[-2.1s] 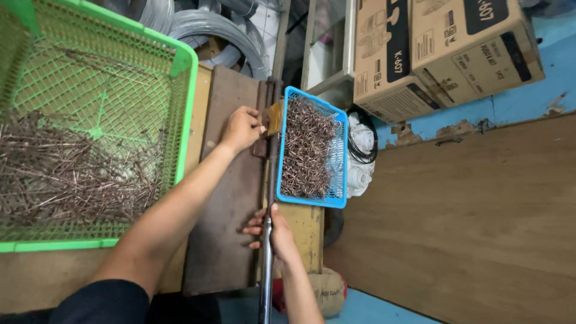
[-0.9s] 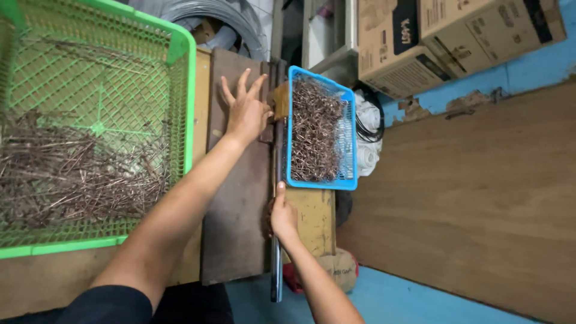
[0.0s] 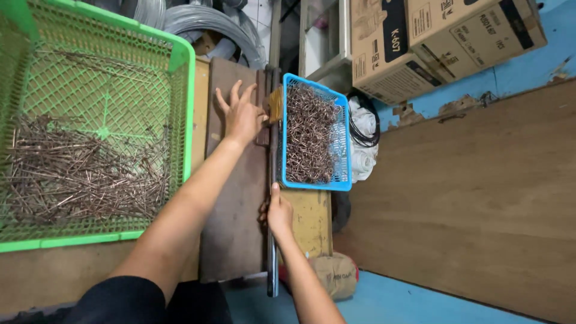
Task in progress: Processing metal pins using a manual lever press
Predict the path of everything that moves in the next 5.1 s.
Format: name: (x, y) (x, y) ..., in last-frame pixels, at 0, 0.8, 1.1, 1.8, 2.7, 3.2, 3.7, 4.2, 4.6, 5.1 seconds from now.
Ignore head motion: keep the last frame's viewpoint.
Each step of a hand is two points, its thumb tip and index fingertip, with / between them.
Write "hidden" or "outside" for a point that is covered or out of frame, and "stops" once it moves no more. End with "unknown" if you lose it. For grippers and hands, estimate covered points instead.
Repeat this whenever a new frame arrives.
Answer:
steel press lever: (273, 198) (302, 195) (304, 193) (271, 198) (270, 212) stops
copper wire pin: hidden hidden hidden hidden hidden hidden hidden (136, 151) (118, 145) (126, 143)
left hand: (265, 118)/(265, 115) (263, 124)/(264, 121) (264, 127)/(264, 124) (264, 127)/(262, 128) (329, 133)/(333, 127) (171, 147)/(171, 152) (119, 169)/(111, 159) (122, 159)/(126, 153) (112, 150)/(117, 146) (108, 149)/(108, 136)
right hand: (276, 185)/(264, 208) (324, 168)/(295, 189) (319, 164)/(295, 184) (269, 191)/(269, 197) (338, 147)/(344, 145) (216, 144)/(221, 146) (136, 161)/(137, 156) (144, 133)/(148, 128) (122, 141)/(124, 134) (138, 137)/(135, 135)

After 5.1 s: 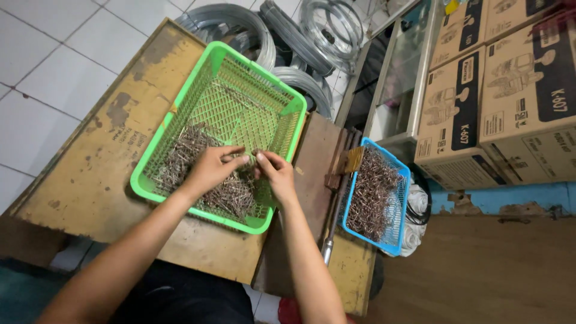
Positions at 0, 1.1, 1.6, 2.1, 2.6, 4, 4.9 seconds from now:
steel press lever: (328, 243) (328, 243) (336, 244) (358, 242) (356, 242) (337, 241) (331, 239)
copper wire pin: (252, 157) (331, 201) (333, 166) (335, 164) (336, 167) (350, 174) (345, 171)
left hand: (245, 158)/(244, 150) (324, 198)/(321, 193) (323, 163)/(321, 164) (327, 160)/(321, 164) (327, 165)/(322, 168) (342, 169)/(340, 167) (342, 171)/(340, 168)
right hand: (259, 156)/(256, 154) (339, 205)/(338, 205) (346, 234)/(332, 240) (373, 235)/(352, 237) (365, 236)/(349, 237) (339, 225)/(320, 250) (335, 232)/(321, 247)

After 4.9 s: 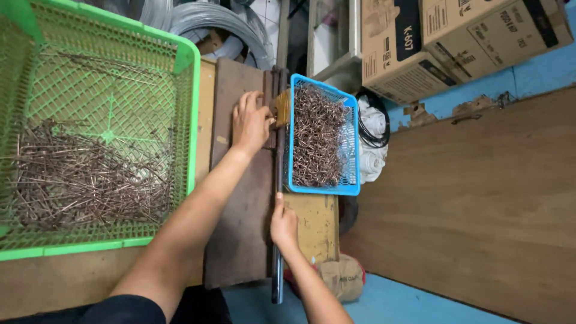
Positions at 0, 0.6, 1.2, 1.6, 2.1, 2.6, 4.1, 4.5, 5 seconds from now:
steel press lever: (278, 202) (286, 211) (308, 202) (277, 210) stops
copper wire pin: (275, 121) (274, 126) (274, 140) (267, 135) (315, 188) hidden hidden hidden hidden
copper wire pin: hidden hidden hidden hidden hidden hidden hidden (113, 142) (96, 137)
left hand: (272, 123)/(269, 120) (270, 125)/(269, 121) (267, 139)/(265, 136) (257, 145)/(257, 145) (304, 186)/(306, 183) (324, 157)/(326, 143) (126, 177)/(111, 157) (100, 149)/(96, 136) (81, 140)/(68, 127)
right hand: (279, 196)/(272, 213) (309, 191)/(287, 205) (335, 180)/(300, 198) (288, 194)/(279, 200) (327, 190)/(330, 189) (339, 155)/(341, 151) (134, 151)/(139, 146) (119, 128)/(118, 122) (106, 137)/(105, 131)

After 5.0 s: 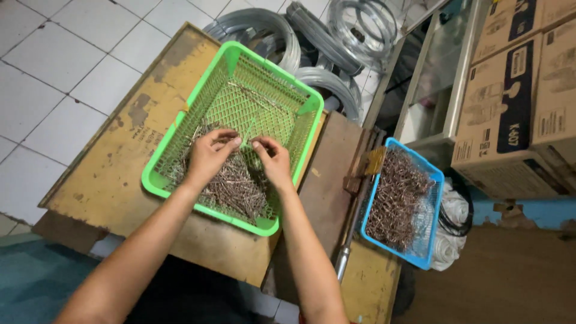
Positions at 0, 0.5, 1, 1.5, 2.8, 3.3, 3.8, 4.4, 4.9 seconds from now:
steel press lever: (345, 249) (345, 249) (343, 250) (366, 255) (372, 253) (365, 252) (360, 254) (352, 252) (351, 251)
copper wire pin: (247, 142) (283, 166) (340, 181) (349, 164) (354, 165) (362, 172) stops
left hand: (240, 141)/(234, 131) (279, 166)/(278, 158) (328, 177)/(328, 173) (339, 160)/(338, 159) (348, 162)/(344, 160) (356, 168)/(353, 165) stops
right hand: (252, 144)/(252, 140) (288, 166)/(290, 163) (352, 243)/(346, 246) (385, 247)/(363, 248) (384, 246)/(366, 244) (374, 243)/(359, 238) (365, 243)/(357, 246) (358, 242)/(349, 244) (358, 235)/(336, 248)

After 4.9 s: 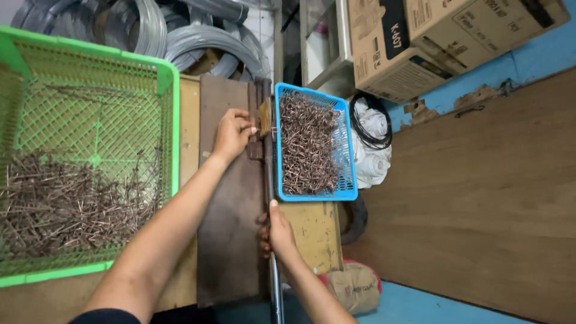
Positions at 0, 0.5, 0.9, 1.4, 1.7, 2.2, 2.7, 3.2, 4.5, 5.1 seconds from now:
steel press lever: (270, 221) (270, 214) (269, 213) (268, 214) (268, 222) (297, 201) (272, 221) stops
copper wire pin: (264, 131) (263, 129) (262, 128) (261, 128) (261, 127) (261, 139) (246, 143) (292, 189) hidden hidden
left hand: (255, 129)/(253, 126) (260, 128)/(259, 124) (259, 129)/(259, 124) (258, 129)/(258, 124) (256, 128)/(255, 122) (257, 138)/(258, 135) (238, 155)/(237, 157) (284, 187)/(284, 182) (78, 181)/(73, 167) (85, 185)/(82, 175)
right hand: (273, 200)/(258, 221) (267, 197)/(257, 229) (266, 197)/(259, 225) (266, 199)/(258, 224) (276, 200)/(264, 212) (322, 175)/(285, 190) (285, 197)/(270, 209) (300, 191)/(306, 189) (118, 179)/(117, 167) (117, 162)/(130, 145)

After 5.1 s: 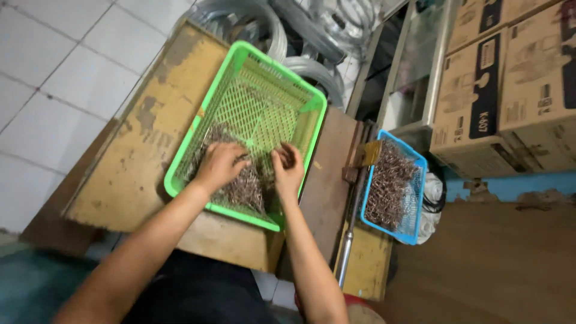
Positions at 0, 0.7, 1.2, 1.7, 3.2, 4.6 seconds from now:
steel press lever: (349, 235) (349, 235) (349, 235) hidden (372, 236) (352, 231)
copper wire pin: hidden (291, 170) (307, 174) (330, 183) (361, 164) (364, 164)
left hand: (248, 162)/(247, 154) (285, 171)/(285, 163) (302, 170)/(300, 163) (326, 181)/(325, 177) (356, 161)/(351, 160) (359, 163)/(358, 161)
right hand: (274, 153)/(285, 144) (291, 172)/(300, 153) (312, 177)/(309, 176) (337, 184)/(334, 184) (376, 227)/(361, 233) (357, 219)/(339, 239)

